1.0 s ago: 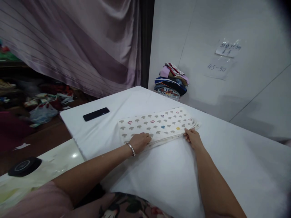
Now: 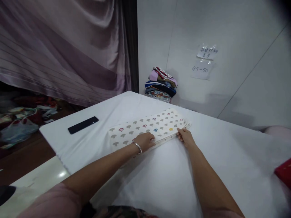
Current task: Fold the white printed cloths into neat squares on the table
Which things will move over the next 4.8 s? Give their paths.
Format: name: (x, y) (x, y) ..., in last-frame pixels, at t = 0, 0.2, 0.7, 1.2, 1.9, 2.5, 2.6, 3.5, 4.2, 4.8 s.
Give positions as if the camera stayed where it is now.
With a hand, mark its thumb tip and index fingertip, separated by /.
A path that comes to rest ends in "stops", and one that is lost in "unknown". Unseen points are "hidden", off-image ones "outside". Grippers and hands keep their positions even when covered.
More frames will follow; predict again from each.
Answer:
left hand: (154, 144)/(153, 141) (156, 140)/(156, 141) (154, 138)/(156, 140) (158, 138)/(157, 142) (159, 139)/(158, 141) (158, 138)/(156, 140) (158, 137)/(155, 139) (156, 141)/(156, 144) stops

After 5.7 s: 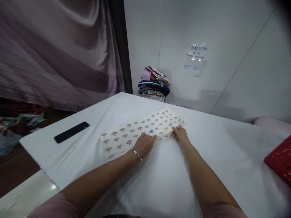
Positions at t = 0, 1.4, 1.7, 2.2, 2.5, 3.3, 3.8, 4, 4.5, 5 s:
white mushroom-print cloth: (143, 129) (144, 132) (144, 131) (143, 132) (143, 133) (140, 135) stops
left hand: (152, 141)/(155, 140) (153, 145)/(156, 143) (152, 145)/(156, 143) (155, 146)/(157, 144) (156, 145)/(158, 145) (120, 166)/(127, 159) (127, 162)/(127, 160) (127, 160)/(127, 160) (122, 164)/(126, 164) (117, 171)/(126, 161)
right hand: (172, 127)/(174, 131) (178, 119)/(178, 120) (179, 118)/(180, 121) (179, 119)/(184, 117) (163, 131)/(163, 126) (147, 149)/(143, 142) (149, 152)/(143, 147) stops

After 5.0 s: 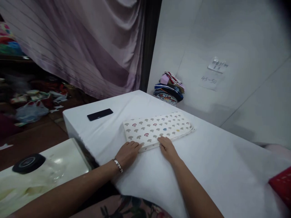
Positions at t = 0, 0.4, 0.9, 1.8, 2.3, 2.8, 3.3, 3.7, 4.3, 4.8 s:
left hand: (136, 152)/(142, 146) (135, 152)/(142, 147) (145, 145)/(149, 143) (146, 146)/(148, 148) (152, 144)/(157, 142) (155, 146)/(159, 141) (153, 148)/(158, 141) stops
right hand: (162, 145)/(157, 139) (162, 145)/(156, 139) (163, 144)/(159, 139) (162, 144)/(158, 140) (167, 143)/(164, 136) (180, 135)/(180, 136) (180, 133)/(179, 135) (179, 133)/(178, 134) (183, 130)/(183, 132) (187, 128)/(187, 133)

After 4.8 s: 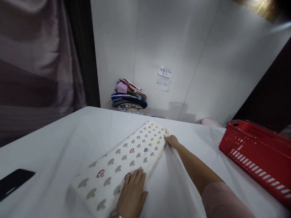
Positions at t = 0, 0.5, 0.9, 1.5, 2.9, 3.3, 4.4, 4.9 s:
left hand: (142, 193)/(146, 174) (141, 193)/(146, 176) (141, 194)/(146, 176) (145, 202)/(147, 177) (153, 208)/(149, 180) (115, 202)/(115, 182) (95, 172)/(89, 175) (90, 168)/(79, 168)
right hand: (165, 137)/(166, 141) (166, 134)/(167, 137) (165, 132)/(167, 128) (152, 137)/(154, 130) (104, 190)/(100, 171) (121, 183)/(118, 167) outside outside

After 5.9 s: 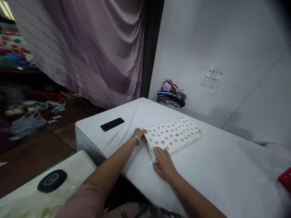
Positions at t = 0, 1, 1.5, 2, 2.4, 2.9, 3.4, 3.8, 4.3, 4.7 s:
white mushroom-print cloth: (173, 133) (172, 134) (175, 143) (180, 139) (180, 143) (177, 140) (178, 139) (177, 135) (176, 132) (176, 130)
right hand: (157, 164)/(153, 149) (161, 159)/(156, 149) (171, 172)/(167, 162) (201, 135)/(200, 132) (197, 134)/(196, 134) (196, 136)/(200, 133) (198, 137)/(199, 134) (196, 140)/(197, 135) (196, 137)/(198, 134) (192, 141)/(191, 135)

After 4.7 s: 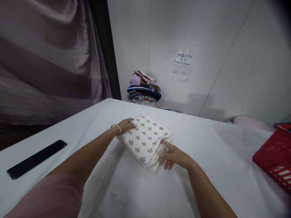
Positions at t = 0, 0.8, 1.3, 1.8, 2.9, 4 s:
left hand: (136, 127)/(135, 122) (148, 159)/(145, 160) (151, 168)/(149, 164) (151, 159)/(150, 162) (154, 166)/(154, 164) (157, 170)/(157, 163)
right hand: (163, 153)/(165, 140) (168, 145)/(165, 138) (168, 144)/(165, 139) (166, 146)/(161, 141) stops

